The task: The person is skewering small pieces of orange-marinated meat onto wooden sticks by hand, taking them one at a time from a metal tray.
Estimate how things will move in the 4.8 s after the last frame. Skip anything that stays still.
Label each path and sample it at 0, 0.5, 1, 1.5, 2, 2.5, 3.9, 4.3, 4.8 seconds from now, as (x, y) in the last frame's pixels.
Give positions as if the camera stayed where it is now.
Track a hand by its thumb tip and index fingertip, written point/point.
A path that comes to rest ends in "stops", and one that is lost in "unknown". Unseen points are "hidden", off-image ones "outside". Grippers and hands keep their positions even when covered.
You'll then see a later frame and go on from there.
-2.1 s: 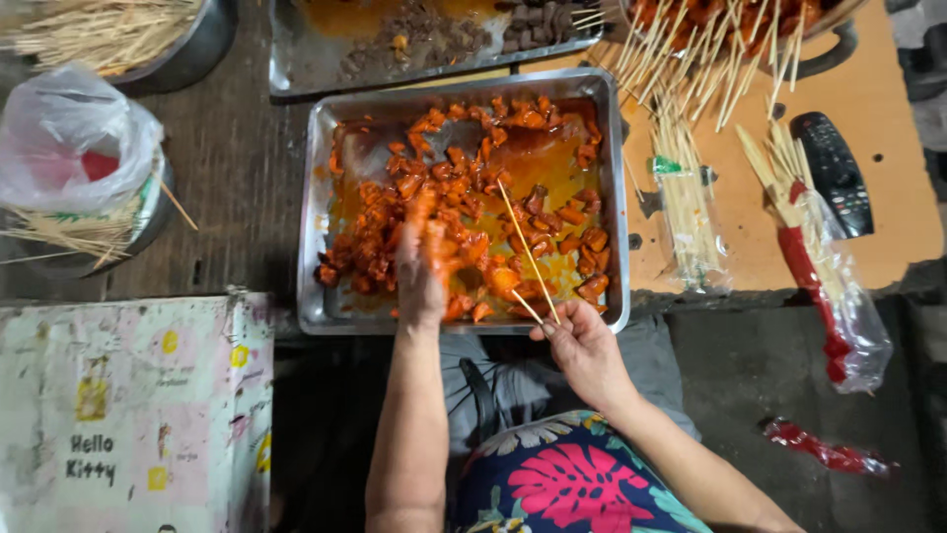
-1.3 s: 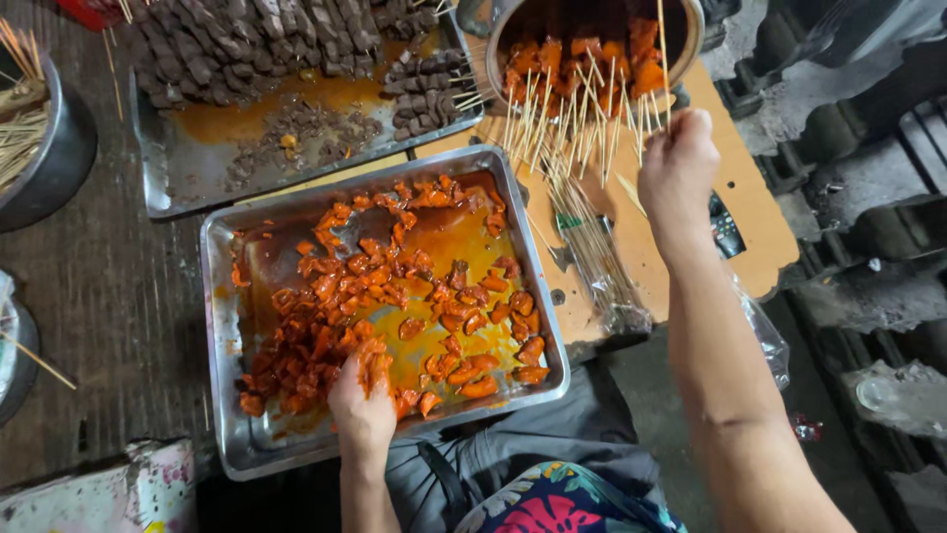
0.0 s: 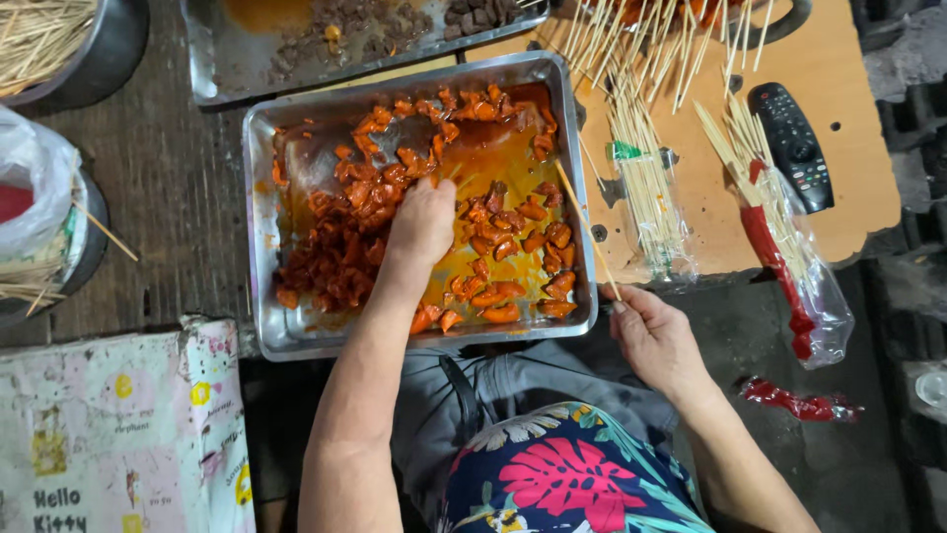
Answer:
wooden skewer: (587, 231) (491, 301) (457, 318) (445, 326) (463, 300) (461, 309) (456, 317) (453, 323) (428, 325)
piece of orange marinated meat: hidden (395, 255) (388, 272) (388, 282) (474, 312) (472, 317) (469, 329) (468, 334) (443, 336)
left hand: (440, 206)/(445, 194) (402, 259)/(400, 236) (384, 266)/(380, 249) (388, 281)/(387, 264) (416, 316)/(407, 288) (383, 282)/(377, 266) (380, 262)/(381, 251) (378, 274)/(380, 258) (403, 299)/(404, 278)
right hand: (617, 308)/(601, 294) (539, 357)/(521, 353) (516, 373)/(502, 370) (494, 378)/(480, 379) (508, 353)/(495, 358) (510, 362)/(496, 368) (513, 367)/(500, 372) (512, 369)/(499, 374) (484, 373)/(470, 379)

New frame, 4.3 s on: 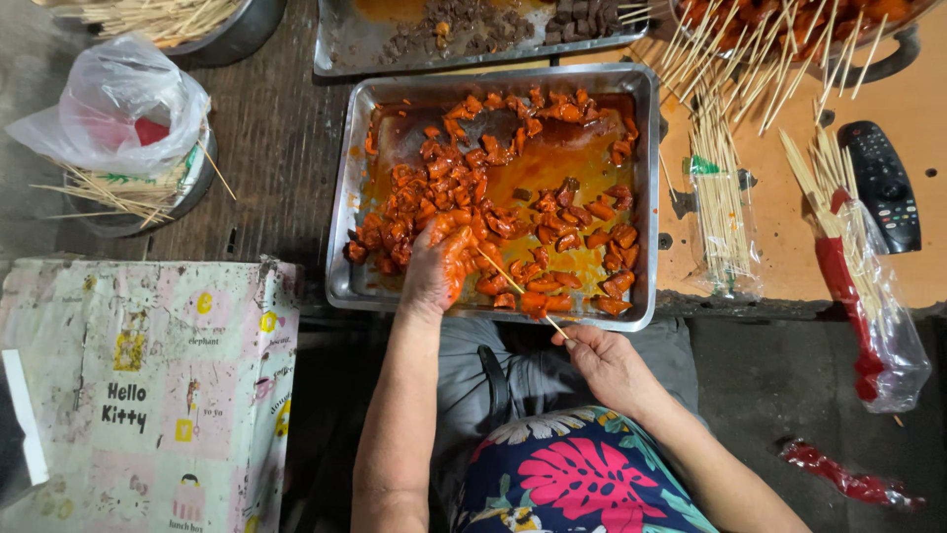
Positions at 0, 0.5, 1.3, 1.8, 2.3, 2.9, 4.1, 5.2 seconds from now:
wooden skewer: (521, 290) (497, 286) (556, 269) (527, 285) (514, 297) (494, 293) (595, 253) (526, 289)
piece of orange marinated meat: (533, 303) (508, 301) (569, 291) (540, 304) (528, 312) hidden hidden hidden
left hand: (462, 228)/(466, 214) (480, 256)/(484, 238) (492, 279)/(494, 271) (456, 229)/(454, 218) (455, 232)/(455, 222) (484, 270)/(488, 261) (498, 241)/(513, 225) (459, 217)/(462, 204)
right hand: (571, 344)/(556, 347) (542, 344)/(527, 347) (592, 332)/(577, 334) (572, 346)/(556, 349) (567, 351)/(551, 354) (543, 351)/(527, 349) (625, 319)/(608, 319) (581, 351)/(564, 352)

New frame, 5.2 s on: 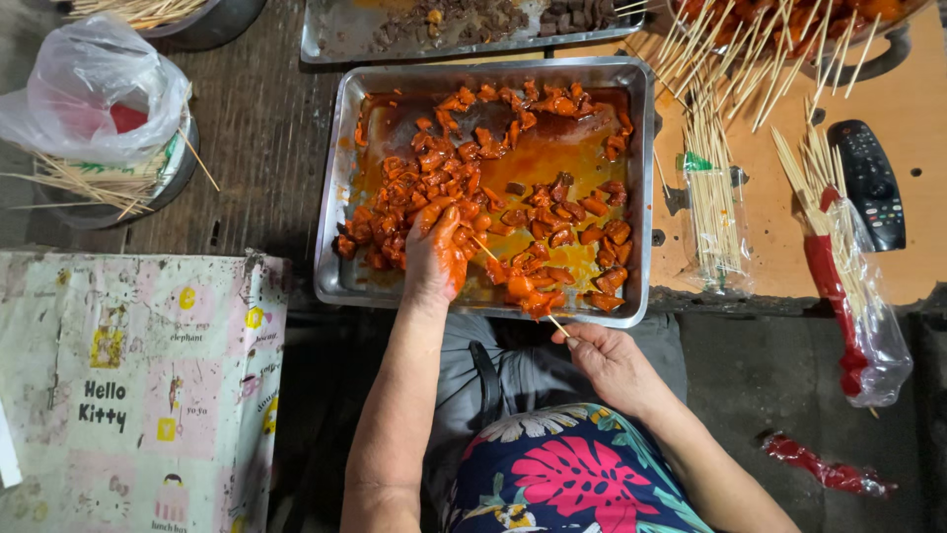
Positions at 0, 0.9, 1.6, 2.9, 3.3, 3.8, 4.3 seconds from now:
wooden skewer: (518, 284) (498, 282) (475, 276) (474, 275) (489, 269) (486, 279) (489, 277)
left hand: (452, 210)/(454, 197) (449, 221)/(452, 205) (447, 226)/(453, 216) (431, 226)/(443, 218) (417, 248)/(454, 230) (455, 230)/(468, 236) (457, 227)/(466, 214)
right hand: (572, 346)/(556, 347) (538, 339)/(524, 338) (513, 335)/(499, 333) (517, 332)/(502, 331) (539, 325)/(534, 307) (527, 338)/(518, 322) (535, 339)/(521, 331)

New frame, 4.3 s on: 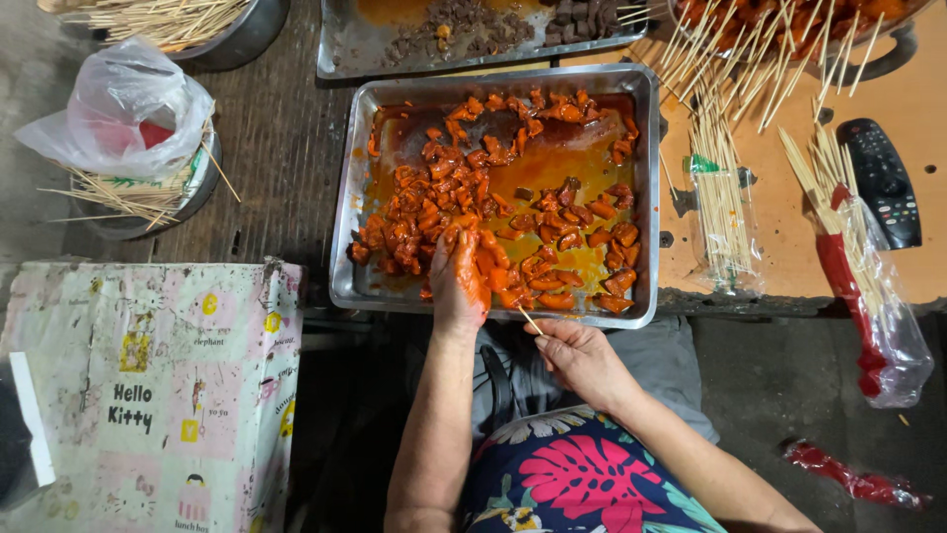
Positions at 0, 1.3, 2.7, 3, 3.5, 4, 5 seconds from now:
wooden skewer: (496, 280) (509, 295) (490, 289) (507, 284) (636, 205) outside hidden
left hand: (464, 231)/(472, 218) (433, 235)/(438, 226) (463, 238)/(473, 237) (416, 246)/(427, 229) (482, 274)/(470, 257) (503, 262)/(494, 246) (485, 244)/(473, 232)
right hand: (542, 342)/(528, 333) (570, 349)/(555, 334) (524, 347)/(511, 339) (550, 341)/(536, 333) (670, 291)/(653, 287) outside (820, 192)/(841, 194)

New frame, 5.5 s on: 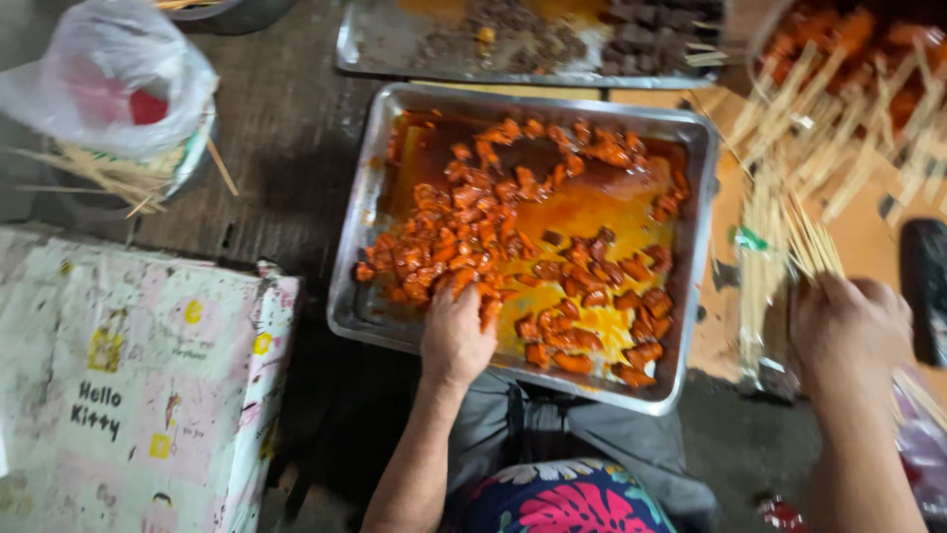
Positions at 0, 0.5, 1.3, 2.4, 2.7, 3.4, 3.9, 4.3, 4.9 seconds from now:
red and clear plastic pack of skewers: (873, 341) (816, 298) (868, 359) (907, 395) (939, 452) (885, 480) stops
bunch of three wooden skewers: hidden hidden hidden hidden hidden (644, 381) (572, 330) (556, 337) (546, 342)
left hand: (494, 304)/(479, 280) (491, 304)/(480, 285) (525, 335)/(512, 319) (481, 316)/(463, 307) (472, 314)/(455, 299) (461, 257)/(464, 237) (482, 259)/(486, 246) (459, 272)/(465, 261) (469, 288)/(473, 276)
right hand: (824, 296)/(823, 300) (756, 259)/(754, 262) (850, 331)/(857, 334) (762, 255)/(766, 251) (784, 270)/(789, 262) (647, 395)/(634, 385) (600, 404)/(589, 405) (588, 406)/(578, 403) (580, 410)/(573, 405)

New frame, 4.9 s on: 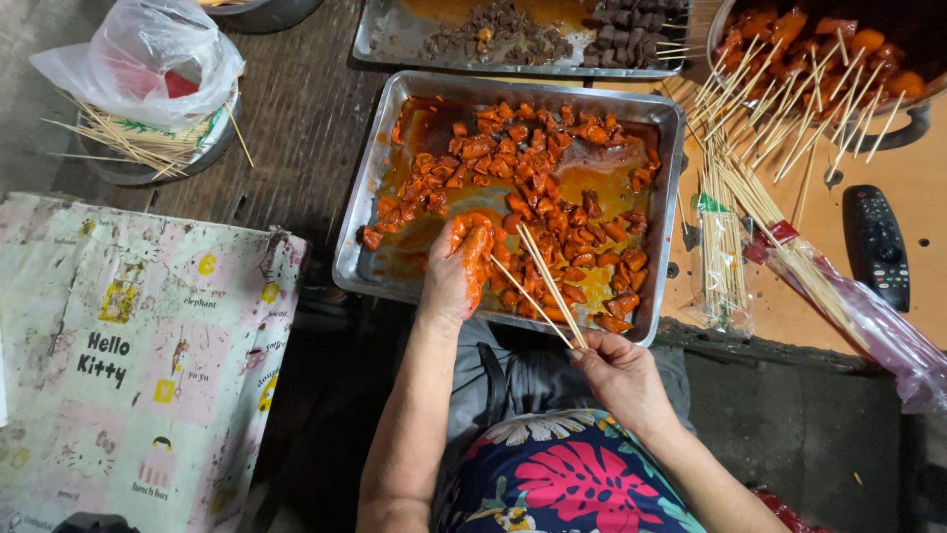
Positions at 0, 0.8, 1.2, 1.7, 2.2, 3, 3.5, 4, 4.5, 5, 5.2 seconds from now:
bunch of three wooden skewers: (546, 292) (535, 263) (552, 259) (566, 266) (566, 266) (528, 273) (517, 279) (518, 265) (541, 263) stops
left hand: (480, 231)/(485, 220) (515, 262)/(521, 252) (441, 225)/(432, 201) (497, 253)/(496, 238) (393, 245)/(395, 239) (432, 218)/(434, 206) (421, 215)/(438, 212) (491, 248)/(499, 247) (389, 212)/(381, 199) (412, 227)/(410, 220) (429, 251)/(429, 246)
right hand: (575, 354)/(569, 350) (554, 321)/(551, 329) (574, 320)/(569, 325) (587, 323)/(580, 324) (589, 329)/(583, 327) (555, 330)/(553, 339) (552, 345)/(544, 341) (536, 328)/(532, 328) (560, 326)/(554, 328) stops

